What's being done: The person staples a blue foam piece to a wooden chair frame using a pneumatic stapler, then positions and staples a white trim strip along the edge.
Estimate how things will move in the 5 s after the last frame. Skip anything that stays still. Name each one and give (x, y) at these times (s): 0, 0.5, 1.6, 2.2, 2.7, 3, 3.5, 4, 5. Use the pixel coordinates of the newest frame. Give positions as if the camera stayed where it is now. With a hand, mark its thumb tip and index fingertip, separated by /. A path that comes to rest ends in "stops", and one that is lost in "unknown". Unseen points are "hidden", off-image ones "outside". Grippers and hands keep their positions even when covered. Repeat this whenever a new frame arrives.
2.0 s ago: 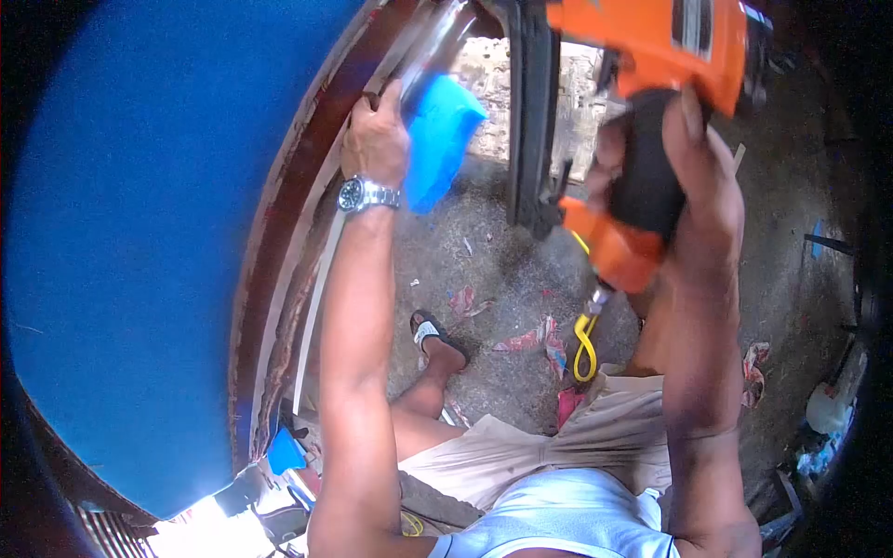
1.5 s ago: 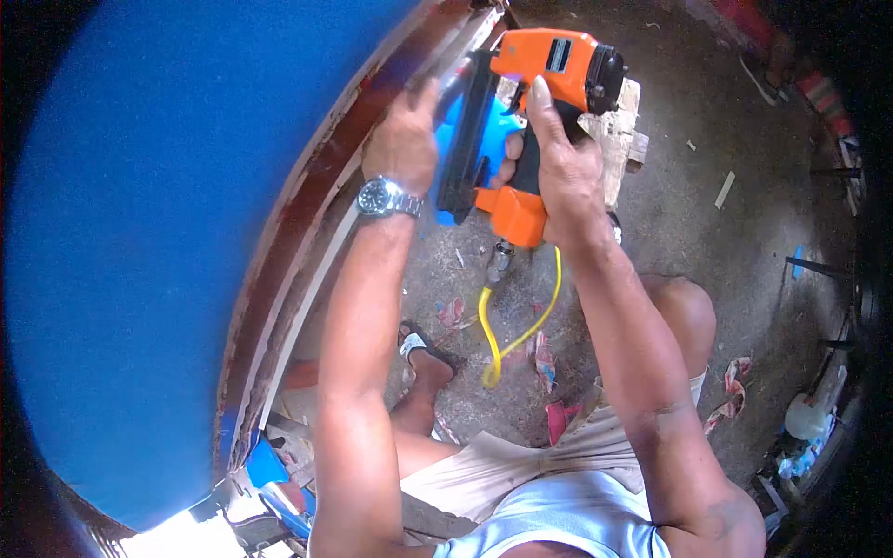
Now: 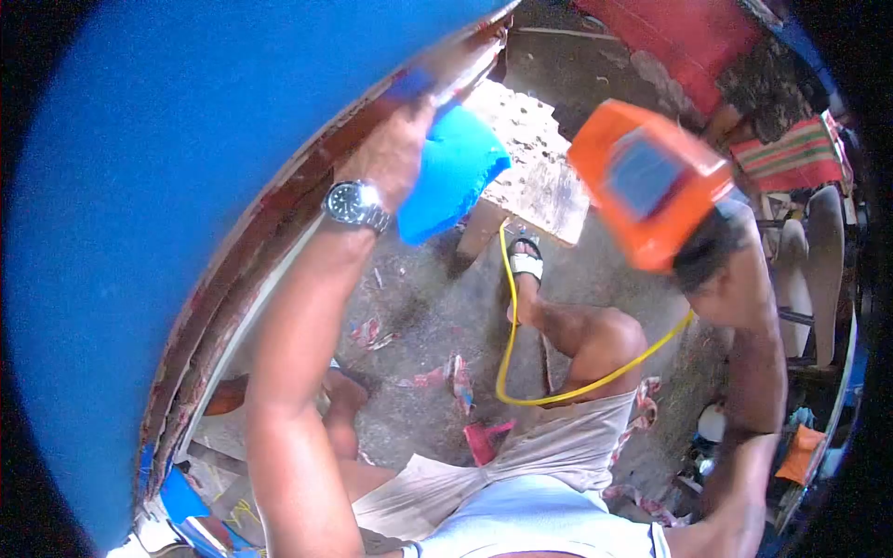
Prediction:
orange pneumatic stapler: (649, 181) (544, 131) (528, 119) (525, 128) (517, 132) (534, 136) (683, 246) (528, 173) (514, 174)
white trim strip: (286, 265) (302, 247) (303, 249) (303, 248) (302, 248) (296, 261) (312, 301) (303, 261) (298, 266)
left hand: (412, 128)/(428, 95) (425, 132)/(443, 95) (419, 130)/(446, 97) (420, 127)/(436, 104) (419, 129)/(436, 107) (419, 129)/(434, 106) (404, 165)/(397, 152) (405, 146)/(416, 122) (398, 148)/(420, 125)
right hand: (662, 258)/(652, 186) (577, 104)/(535, 103) (557, 95)/(529, 92) (556, 97)/(519, 97) (543, 100)/(518, 101) (569, 110)/(531, 102) (664, 291)/(663, 267) (525, 180)/(507, 182) (501, 184)/(488, 192)

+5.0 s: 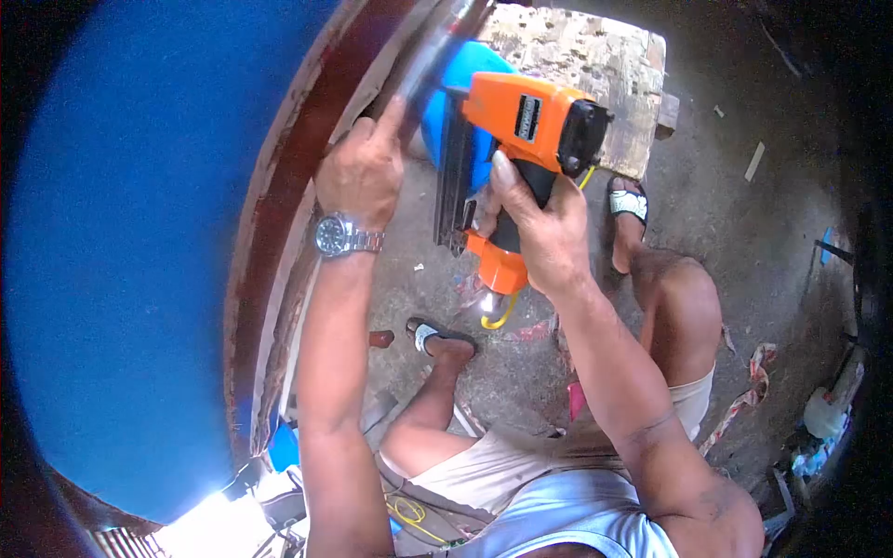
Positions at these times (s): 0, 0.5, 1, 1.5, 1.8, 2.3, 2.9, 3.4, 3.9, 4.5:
orange pneumatic stapler: (519, 137) (491, 106) (488, 116) (487, 109) (488, 107) (485, 129) (494, 144) (518, 183) (514, 180) (503, 177)
white trim strip: (307, 293) (293, 274) (296, 268) (297, 262) (297, 261) (400, 97) (393, 103) (383, 133) (348, 318) (318, 308)
left hand: (388, 134)/(403, 100) (379, 149)/(390, 104) (374, 153)/(389, 102) (376, 154)/(389, 101) (375, 154)/(389, 101) (367, 166)/(388, 117) (363, 169)/(381, 123) (380, 153)/(370, 165) (373, 149)/(355, 163) (368, 159)/(357, 166)
right hand: (492, 162)/(493, 168) (467, 126)/(475, 141) (457, 146)/(477, 128) (455, 134)/(474, 132) (455, 127)/(473, 134) (446, 167)/(466, 138) (458, 184)/(479, 146) (491, 225)/(505, 189) (492, 226)/(502, 187) (480, 227)/(492, 188)

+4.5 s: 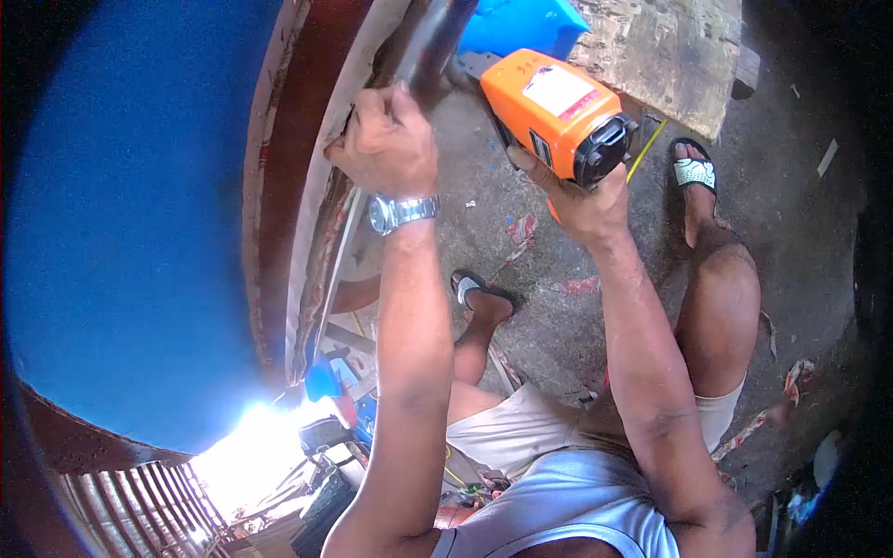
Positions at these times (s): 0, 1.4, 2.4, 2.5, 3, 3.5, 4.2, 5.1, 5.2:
orange pneumatic stapler: (548, 114) (495, 122) (505, 103) (521, 94) (517, 88) (513, 102) (508, 112) (500, 128) (513, 141)
white trim strip: (342, 244) (342, 217) (339, 270) (340, 264) (340, 257) (342, 259) (345, 269) (392, 94) (390, 100)
left hand: (399, 90)/(387, 98) (395, 88)/(386, 107) (390, 103)/(375, 113) (391, 101)/(376, 114) (393, 100)/(381, 114) (395, 101)/(381, 114) (391, 109)/(379, 115) (389, 115)/(372, 123) (387, 122)/(368, 128)
right hand: (521, 168)/(537, 125) (491, 166)/(493, 141) (477, 153)/(492, 116) (484, 138)/(503, 103) (479, 130)/(499, 96) (483, 139)/(499, 99) (483, 159)/(495, 120) (478, 177)/(483, 145) (484, 185)/(489, 151)

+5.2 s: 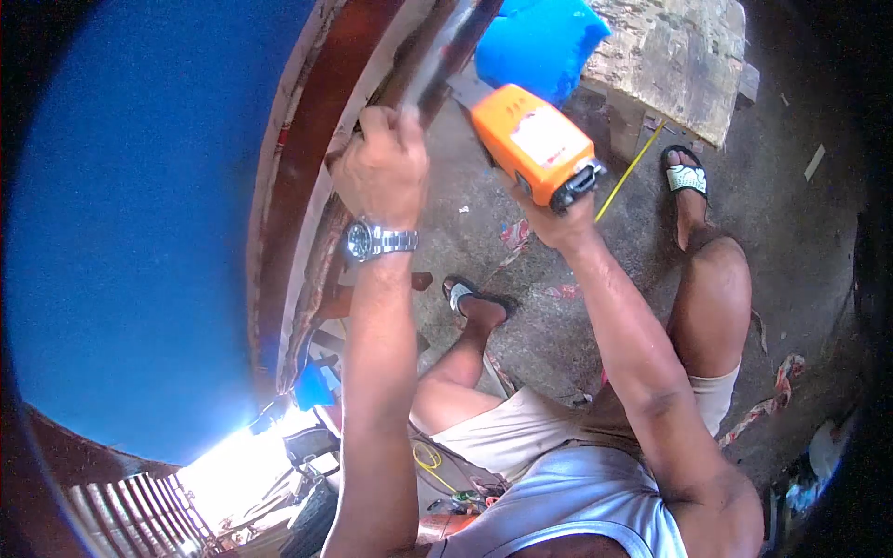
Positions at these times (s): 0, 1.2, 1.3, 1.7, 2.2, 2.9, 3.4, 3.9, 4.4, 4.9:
orange pneumatic stapler: (532, 142) (520, 148) (510, 146) (524, 150) (517, 150) (495, 166) (483, 171) (478, 160) (490, 142) (504, 131)
white trim strip: (413, 95) (387, 111) (391, 107) (394, 108) (394, 273) (346, 274) (350, 277) (355, 282) stops
left hand: (409, 116)/(388, 121) (404, 114)/(385, 137) (403, 115)/(389, 136) (396, 119)/(388, 140) (387, 106)/(381, 136) (399, 120)/(390, 146) stops
right hand: (501, 183)/(508, 150) (507, 196)/(516, 174) (495, 192)/(505, 172) (493, 191)/(504, 159) (503, 192)/(508, 175) (484, 211)/(489, 187) (472, 211)/(481, 186) (473, 204)/(477, 178) (478, 186)/(483, 164) (487, 176)/(492, 156)

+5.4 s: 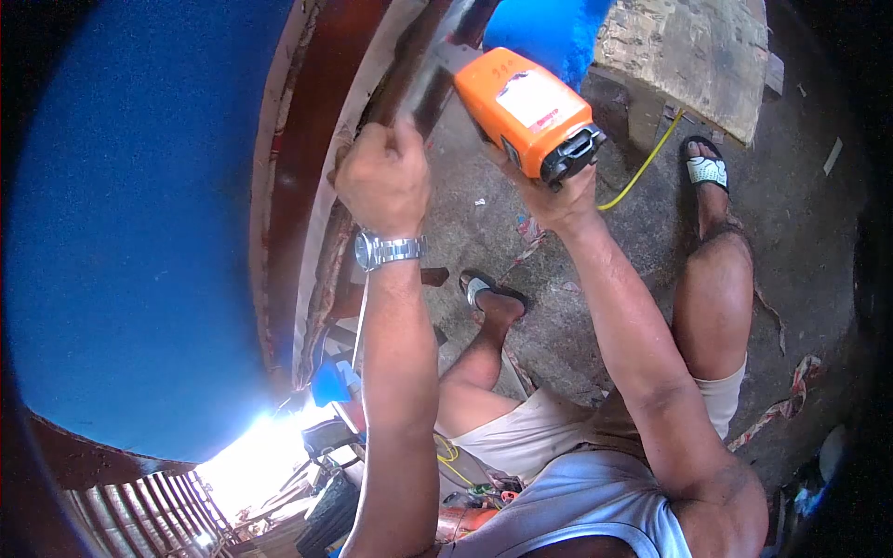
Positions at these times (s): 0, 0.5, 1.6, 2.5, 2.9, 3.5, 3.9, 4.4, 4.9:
orange pneumatic stapler: (523, 112) (555, 148) (744, 154) (533, 308) (577, 273) (590, 261) (578, 294) (593, 273) (596, 261)
white trim strip: (366, 287) (406, 124) (400, 212) (400, 212) (400, 212) (400, 212) (400, 212) (394, 207) (398, 138)
left hand: (407, 120)/(398, 146) (420, 140)/(398, 140) (499, 299)/(485, 270) (335, 423)/(337, 406) (344, 250)/(328, 242) (342, 214)/(337, 214) (350, 232)/(335, 232) (380, 264)/(350, 255) (395, 182)/(383, 178)
right hand: (502, 162)/(510, 137) (539, 196)/(549, 166) (700, 207)/(716, 157) (518, 328)/(527, 308) (562, 303)/(571, 295) (577, 299)/(578, 291) (571, 321)/(571, 300) (577, 316)/(581, 307) (570, 300)/(582, 303)

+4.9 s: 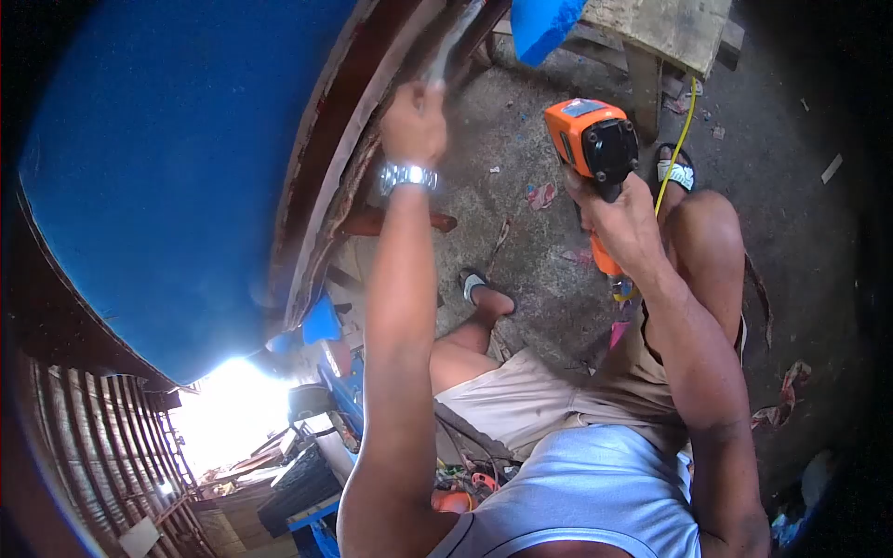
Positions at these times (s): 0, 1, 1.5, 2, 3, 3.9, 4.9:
orange pneumatic stapler: (590, 146) (604, 141) (558, 111) (524, 81) (505, 97) (525, 114) (483, 112)
white trim strip: (434, 77) (357, 217) (352, 187) (350, 191) (348, 197) (425, 83) (424, 86)
left hand: (433, 86)/(422, 87) (423, 71)/(404, 82) (423, 75)/(401, 82) (421, 71)/(405, 81) (421, 73)/(404, 84) (418, 88)/(400, 95) (418, 84)/(396, 104)
right hand: (569, 176)/(580, 188) (583, 179)/(584, 173) (552, 156)/(558, 137) (514, 115)/(518, 99) (510, 131)/(507, 97) (527, 147)/(524, 125) (487, 143)/(486, 103)

